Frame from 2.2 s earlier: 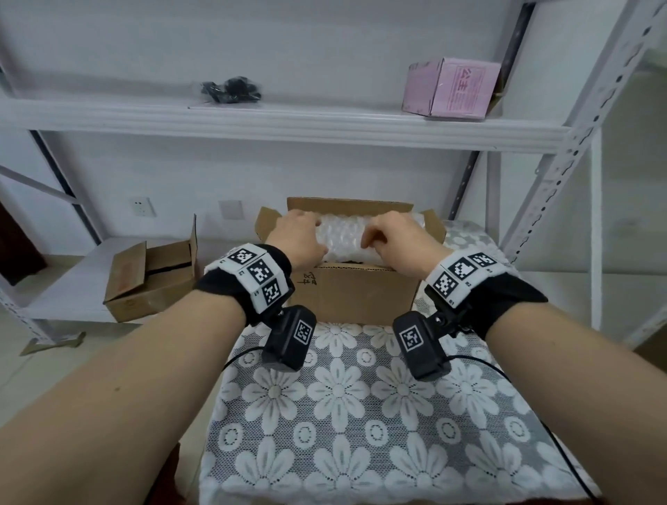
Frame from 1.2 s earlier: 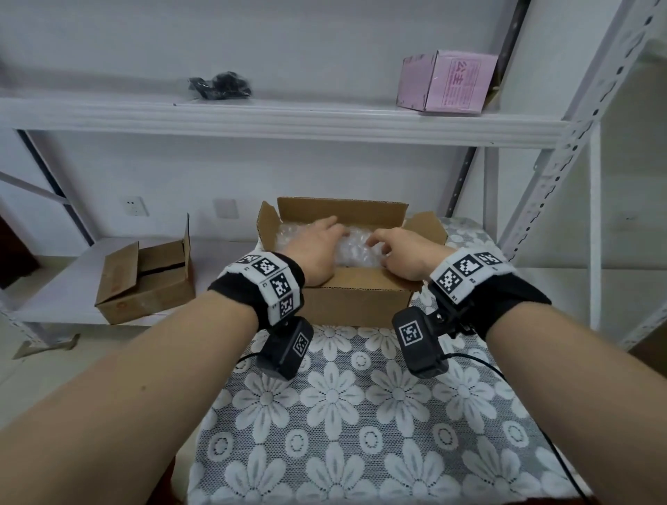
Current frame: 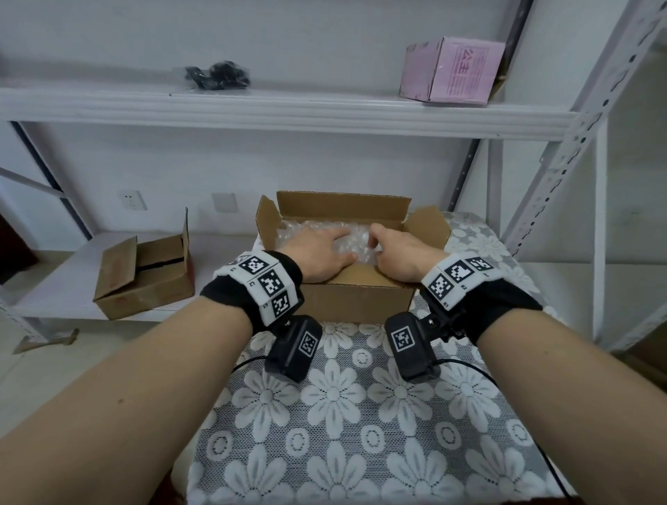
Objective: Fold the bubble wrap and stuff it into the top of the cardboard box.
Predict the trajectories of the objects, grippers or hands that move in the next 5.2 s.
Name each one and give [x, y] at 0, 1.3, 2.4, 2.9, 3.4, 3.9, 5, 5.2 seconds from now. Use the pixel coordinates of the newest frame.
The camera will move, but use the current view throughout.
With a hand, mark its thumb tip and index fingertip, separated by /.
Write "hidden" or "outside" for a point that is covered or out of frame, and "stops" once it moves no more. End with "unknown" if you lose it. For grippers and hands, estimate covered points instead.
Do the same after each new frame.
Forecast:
clear bubble wrap: [352, 239] [344, 242] [355, 242] [337, 238] [336, 239] [371, 246] [357, 238] [357, 238]
left hand: [358, 255]/[349, 228] [347, 256]/[332, 234] [357, 257]/[363, 232] [354, 262]/[358, 256] [360, 261]/[358, 252] [378, 260]/[371, 237] [401, 283]/[371, 248] [394, 243]/[378, 247]
right hand: [379, 257]/[368, 248] [379, 260]/[369, 247] [382, 252]/[372, 253] [361, 257]/[352, 253] [362, 258]/[352, 260] [405, 228]/[382, 221] [448, 211]/[427, 224] [423, 207]/[408, 205]

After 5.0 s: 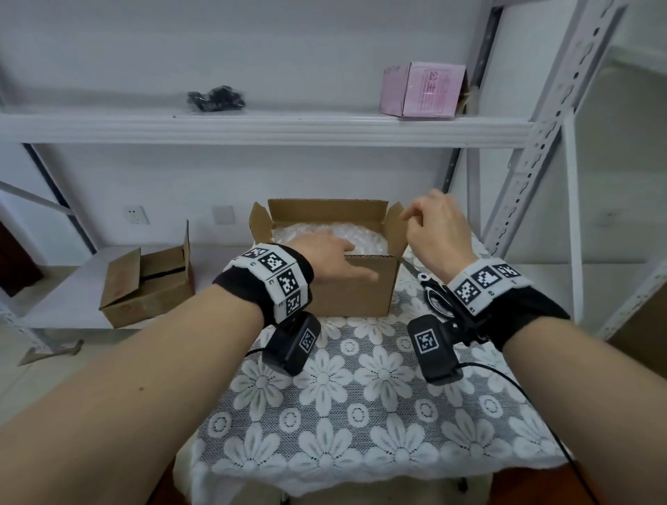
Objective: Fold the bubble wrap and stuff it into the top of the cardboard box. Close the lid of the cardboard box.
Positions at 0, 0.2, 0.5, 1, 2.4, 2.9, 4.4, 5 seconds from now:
brown cardboard box: [333, 271] [337, 269] [332, 268] [318, 268] [325, 266] [334, 268] stops
left hand: [378, 272]/[354, 245] [371, 238]/[360, 243] [357, 258]/[346, 232] [309, 270]/[266, 233] [348, 301]/[336, 234] [378, 295]/[350, 230] [328, 302]/[323, 217] [299, 239]/[276, 216]
right hand: [417, 209]/[400, 221] [396, 206]/[385, 206] [364, 217]/[361, 192] [329, 279]/[325, 206] [318, 282]/[322, 214] [402, 216]/[399, 199] [365, 285]/[363, 238] [362, 233]/[369, 246]

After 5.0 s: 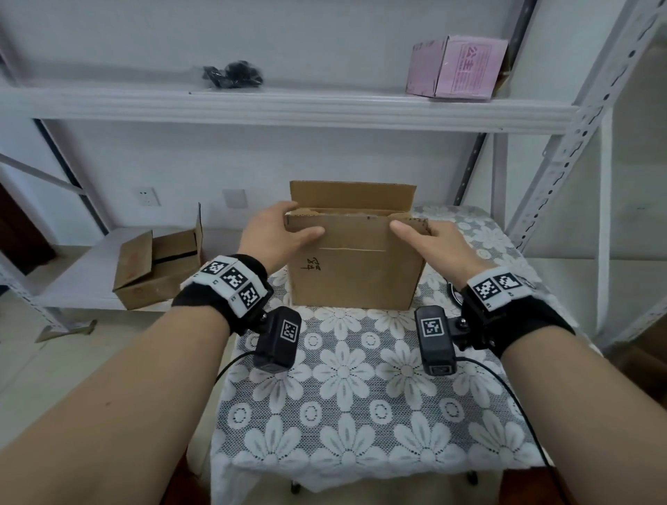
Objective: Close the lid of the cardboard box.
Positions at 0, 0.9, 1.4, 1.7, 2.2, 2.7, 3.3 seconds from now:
left hand: [322, 228]/[297, 202] [331, 233]/[344, 211] [366, 308]/[379, 231] [365, 298]/[381, 231] [358, 291]/[368, 232] [355, 282]/[365, 226] [360, 272]/[348, 224]
right hand: [391, 223]/[395, 237] [387, 231]/[413, 204] [381, 239]/[423, 183] [374, 237]/[390, 165] [387, 227]/[365, 214] [377, 227]/[365, 223] [380, 230]/[365, 221]

